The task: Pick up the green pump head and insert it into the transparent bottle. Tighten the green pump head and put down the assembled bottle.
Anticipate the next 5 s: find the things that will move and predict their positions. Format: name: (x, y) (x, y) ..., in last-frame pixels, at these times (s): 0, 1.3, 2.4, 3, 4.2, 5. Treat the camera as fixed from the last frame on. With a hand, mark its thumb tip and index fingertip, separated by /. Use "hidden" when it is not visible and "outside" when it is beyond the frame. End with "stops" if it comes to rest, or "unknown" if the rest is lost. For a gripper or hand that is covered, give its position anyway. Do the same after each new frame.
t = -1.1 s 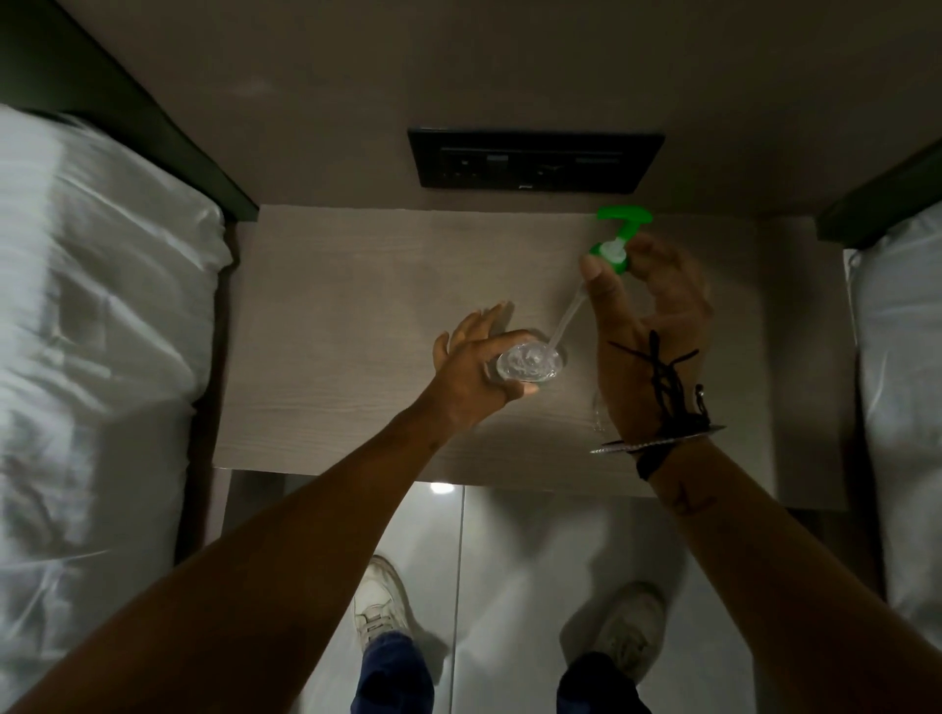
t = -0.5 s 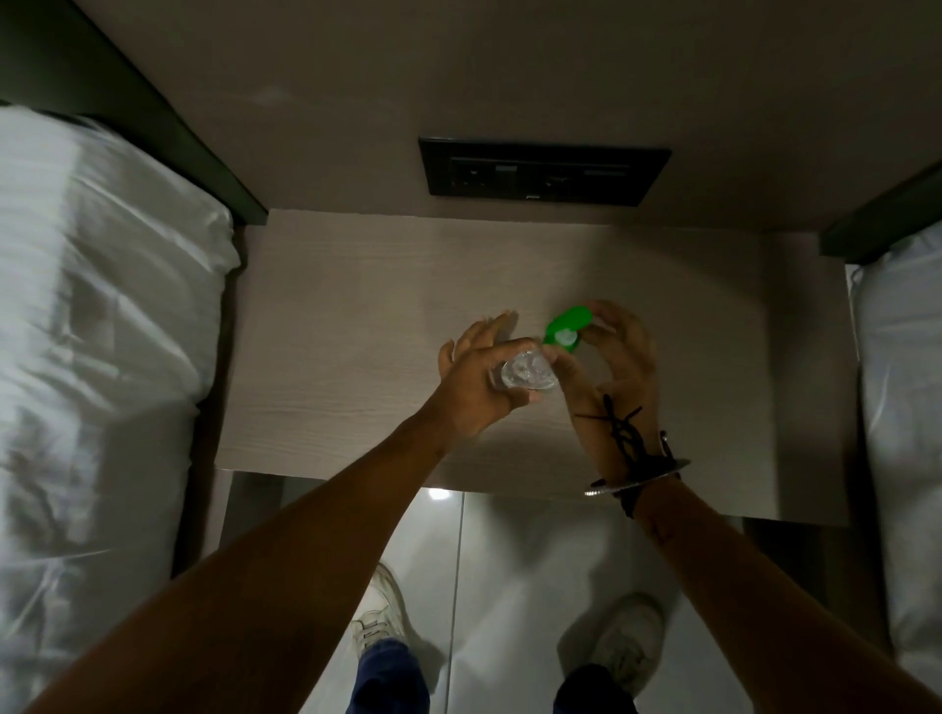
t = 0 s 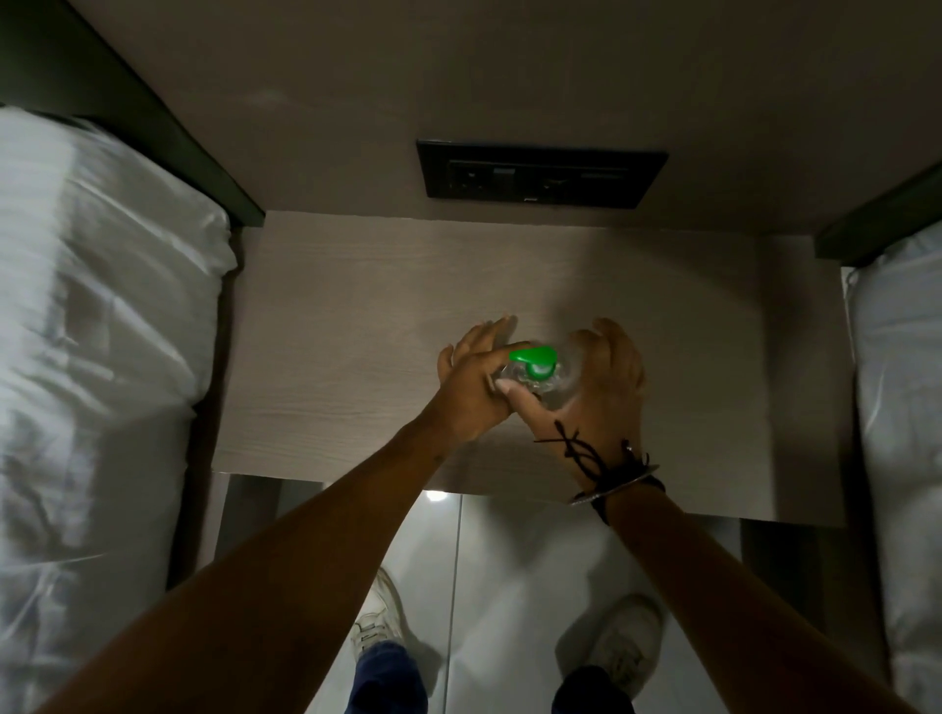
left hand: (531, 399)/(530, 330) (535, 401)/(532, 343) (532, 398)/(529, 341) (541, 404)/(529, 345) (540, 406)/(531, 359) (533, 407)/(527, 349)
right hand: (509, 379)/(562, 342) (520, 385)/(539, 336) (507, 386)/(541, 356) (529, 387)/(534, 353) (524, 367)/(533, 285) (613, 324)/(630, 328)

